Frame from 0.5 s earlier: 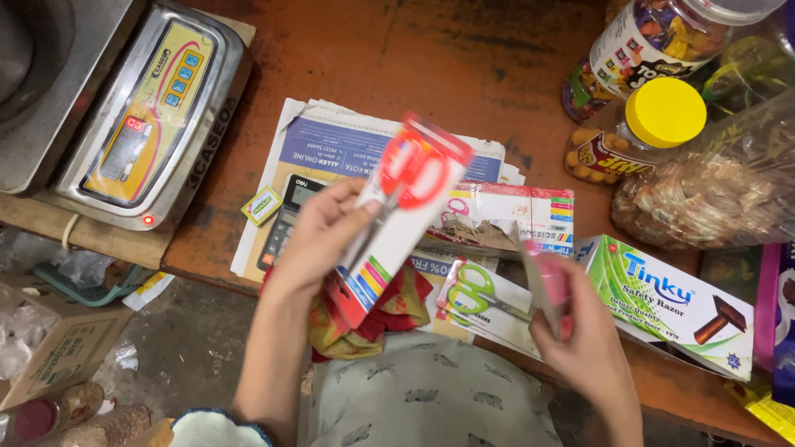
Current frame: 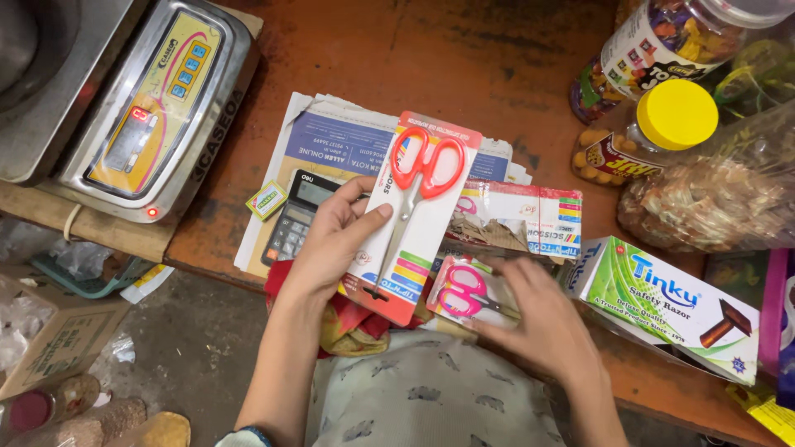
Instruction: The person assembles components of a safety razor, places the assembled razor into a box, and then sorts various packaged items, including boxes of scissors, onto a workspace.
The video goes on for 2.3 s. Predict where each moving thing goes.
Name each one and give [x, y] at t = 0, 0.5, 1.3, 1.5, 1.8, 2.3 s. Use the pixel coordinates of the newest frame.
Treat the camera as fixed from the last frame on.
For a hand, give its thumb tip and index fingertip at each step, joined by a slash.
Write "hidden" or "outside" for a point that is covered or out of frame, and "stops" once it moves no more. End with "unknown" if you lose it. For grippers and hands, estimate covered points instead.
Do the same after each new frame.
red-handled scissors pack: [409, 217] [401, 214] [389, 284] [393, 304] [411, 288] [449, 255]
pink-handled scissors pack: [487, 303] [494, 322] stops
torn cardboard scissors box: [512, 220] [511, 230] [536, 249] [541, 255] [539, 260] [539, 252]
left hand: [390, 209]/[393, 191] [384, 218]/[358, 173] [388, 255]/[380, 186] [403, 271]/[418, 222] [443, 249]/[456, 211] [484, 195]/[500, 183]
right hand: [478, 326]/[496, 265] [468, 252]/[479, 170] [533, 295]/[571, 213] [535, 305]/[571, 225] [533, 308]/[565, 228] [541, 302]/[573, 223]

